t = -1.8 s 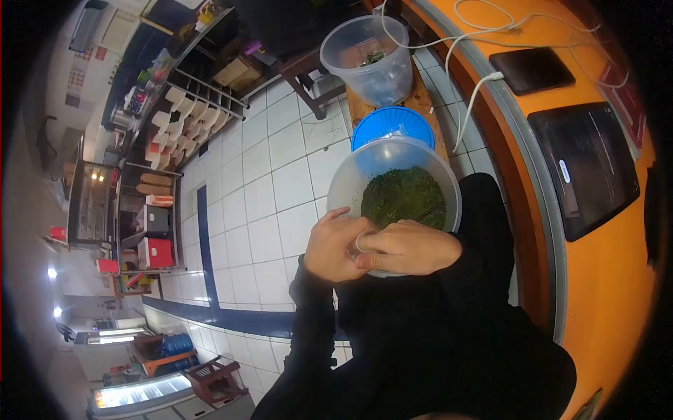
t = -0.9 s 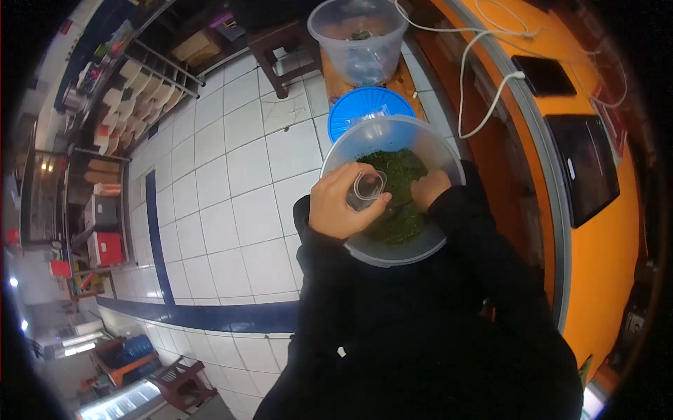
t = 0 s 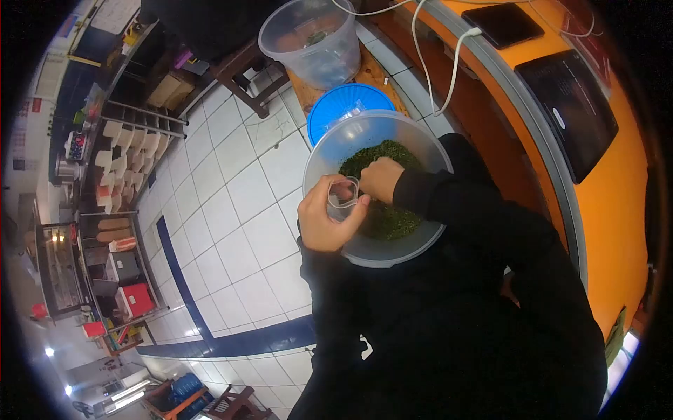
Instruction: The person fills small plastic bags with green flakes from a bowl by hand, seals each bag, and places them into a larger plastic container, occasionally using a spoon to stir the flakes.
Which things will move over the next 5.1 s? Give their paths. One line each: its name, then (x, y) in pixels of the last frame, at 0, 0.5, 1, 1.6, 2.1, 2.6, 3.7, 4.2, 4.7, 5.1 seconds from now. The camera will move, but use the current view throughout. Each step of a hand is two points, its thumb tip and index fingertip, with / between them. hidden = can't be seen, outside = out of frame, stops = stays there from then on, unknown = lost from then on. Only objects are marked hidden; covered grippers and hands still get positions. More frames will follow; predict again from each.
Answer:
black spoon: hidden hidden hidden (381, 185) (380, 157) (359, 173) (382, 210) stops
small clear zip bag: (343, 195) (339, 198) (338, 197) (326, 208) (330, 205) (336, 194) (364, 187) (356, 187) (358, 192) (353, 185)
left hand: (365, 194)/(347, 182) (362, 192)/(345, 182) (358, 193)/(342, 182) (346, 202)/(334, 190) (352, 211)/(330, 198) (361, 190)/(345, 176) (366, 183)/(360, 170) (356, 182)/(354, 175) (362, 185)/(359, 182) (344, 178)/(343, 172)
right hand: (376, 183)/(377, 184) (370, 179)/(372, 180) (370, 179)/(370, 177) (394, 172)/(392, 168) (413, 138)/(409, 135) (403, 160)/(391, 149) (393, 183)/(394, 176) (398, 180)/(399, 175) (395, 186)/(393, 173) (395, 175)/(396, 169)

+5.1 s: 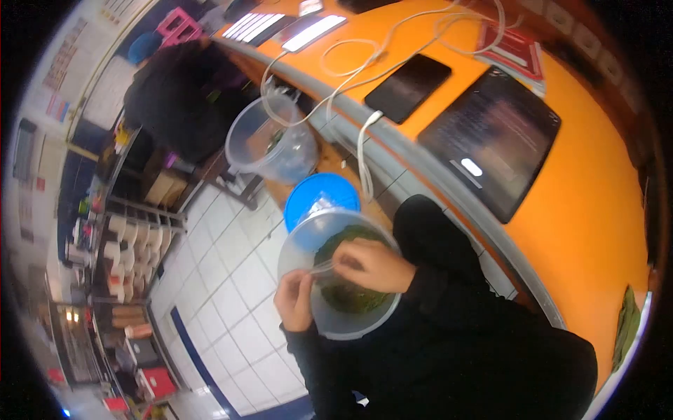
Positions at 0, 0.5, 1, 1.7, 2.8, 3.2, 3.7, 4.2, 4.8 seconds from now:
small clear zip bag: (322, 273) (328, 278) (334, 285) (337, 287) (213, 135) (272, 140) stops
left hand: (305, 273)/(303, 268) (326, 278)/(316, 267) (333, 281)/(329, 276) (325, 291)/(319, 289) (221, 159)/(210, 153) (291, 214)/(284, 211) (315, 221)/(298, 215) (320, 221)/(302, 211) (319, 220)/(304, 212)
right hand: (339, 267)/(340, 260) (338, 268)/(340, 262) (340, 277)/(341, 272) (341, 275)/(342, 271) (342, 273)/(343, 268) (360, 240)/(370, 244) (342, 199)/(340, 198) (332, 202)/(335, 199) (335, 197)/(339, 199)

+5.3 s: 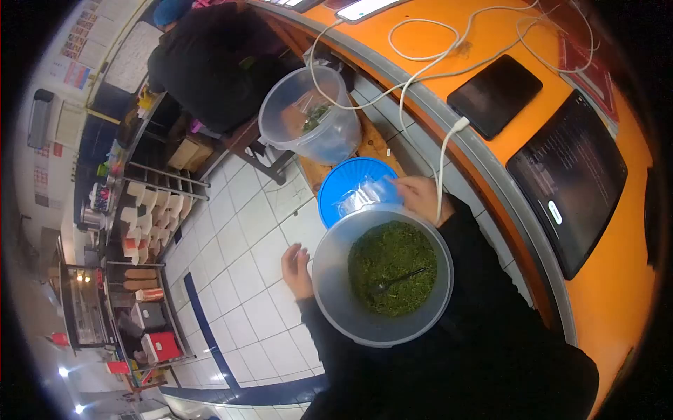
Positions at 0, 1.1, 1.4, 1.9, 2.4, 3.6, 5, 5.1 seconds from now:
small clear zip bag: (381, 191) (367, 273) (373, 276) (381, 286) (371, 294) (381, 359) (345, 300) (348, 292)
left hand: (300, 250)/(294, 242) (377, 279)/(380, 275) (380, 277)/(381, 275) (378, 285)/(373, 289) (359, 287)/(362, 297) (380, 335)/(385, 321) (369, 305)/(356, 294) (369, 296)/(354, 287)
right hand: (398, 187)/(394, 184) (390, 287)/(383, 269) (391, 283)/(383, 270) (394, 282)/(402, 281) (388, 301)/(385, 294) (396, 354)/(391, 350) (387, 282)/(393, 278) (392, 280)/(399, 271)

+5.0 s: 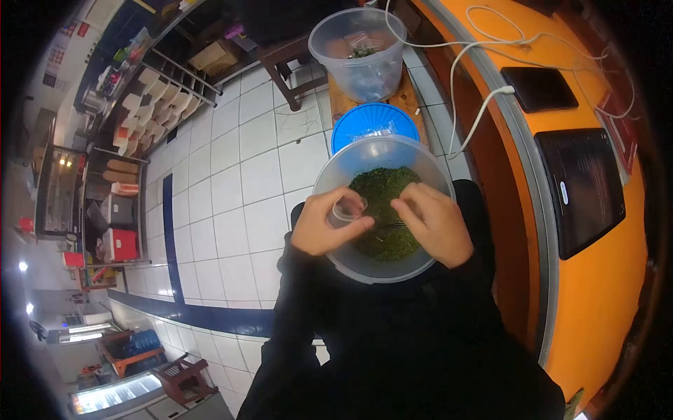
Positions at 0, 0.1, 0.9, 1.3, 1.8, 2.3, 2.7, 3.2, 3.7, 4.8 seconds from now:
black spoon: (389, 226) (389, 226) (385, 230) (382, 228) (373, 201) (370, 210) (374, 209) (394, 191) (386, 188) hidden
small clear zip bag: (346, 211) (353, 204) (339, 211) (339, 208) (329, 206) (325, 207) (327, 208) (322, 220) (356, 202) (361, 200)
left hand: (371, 222)/(360, 207) (374, 213)/(361, 200) (363, 214)/(354, 200) (365, 213)/(356, 202) (355, 208)/(347, 200) (351, 206)/(344, 198) (354, 207)/(346, 198) (345, 229)/(328, 213) (374, 218)/(348, 202) (381, 208)/(367, 187)
right hand: (400, 201)/(405, 201) (394, 212)/(403, 207) (406, 227)/(403, 216) (408, 237)/(402, 222) (393, 196)/(395, 195) (384, 204)/(385, 203) (392, 205)/(390, 202) (425, 186)/(416, 183) (422, 187)/(408, 176) (378, 213)/(377, 201)

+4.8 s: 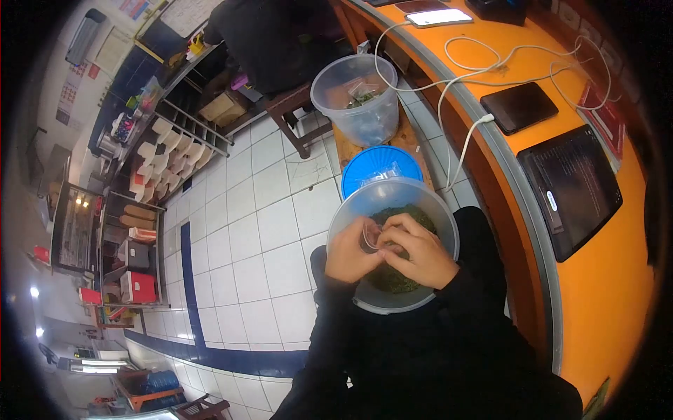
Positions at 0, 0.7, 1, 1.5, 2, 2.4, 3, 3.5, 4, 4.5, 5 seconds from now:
small clear zip bag: (372, 239) (382, 234) (382, 238) (390, 244) (378, 240) (148, 161) (365, 96) stops
small clear zip bag: hidden hidden hidden hidden hidden hidden hidden (387, 182) (390, 179) (395, 177) (459, 213)
left hand: (389, 244)/(375, 227) (368, 228)/(369, 223) (369, 231)/(369, 228) (385, 236)/(384, 233) (353, 225)/(353, 224) (166, 180)/(157, 181) (349, 167)/(342, 163) (380, 187)/(370, 171) (382, 176)/(381, 175) (377, 177)/(372, 172) (315, 220)/(313, 218)
right hand: (386, 249)/(384, 238) (394, 230)/(395, 228) (393, 233)/(394, 228) (393, 239)/(397, 233) (399, 235)/(402, 231) (423, 228)/(427, 233) (432, 193)/(430, 195) (405, 180)/(403, 179) (397, 180)/(401, 179) (409, 171)/(408, 171) (464, 219)/(466, 211)

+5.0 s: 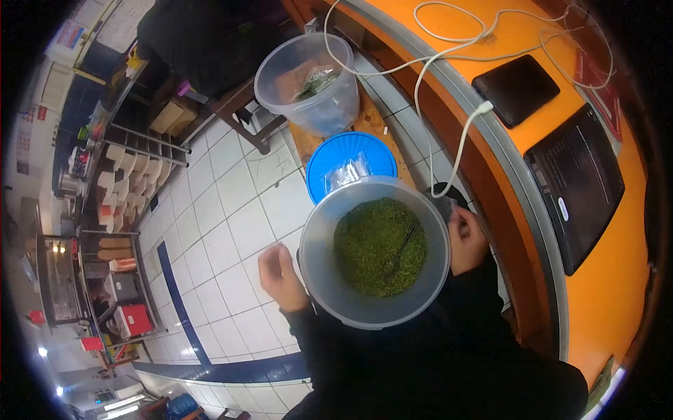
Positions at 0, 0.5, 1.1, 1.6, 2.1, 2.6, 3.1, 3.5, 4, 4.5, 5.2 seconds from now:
small clear zip bag: (446, 208) (367, 274) (359, 267) (361, 267) (361, 268) (369, 273) (358, 279) (371, 311) (393, 359) (384, 329) (383, 316)
left hand: (284, 245)/(281, 242) (386, 275)/(386, 266) (375, 271)/(374, 268) (377, 272)/(374, 270) (379, 280)/(376, 278) (371, 282)/(365, 283) (359, 278)/(357, 281) (377, 305)/(364, 304) (387, 333)/(381, 331) (388, 326)/(389, 302) (391, 325)/(383, 307)
right hand: (452, 214)/(453, 204) (389, 276)/(380, 260) (386, 278)/(377, 259) (385, 278)/(375, 259) (383, 281)/(389, 274) (389, 275)/(399, 272) (385, 294)/(382, 284) (390, 301)/(389, 294) (410, 337)/(407, 334) (392, 337)/(381, 333) (370, 335)/(396, 332)

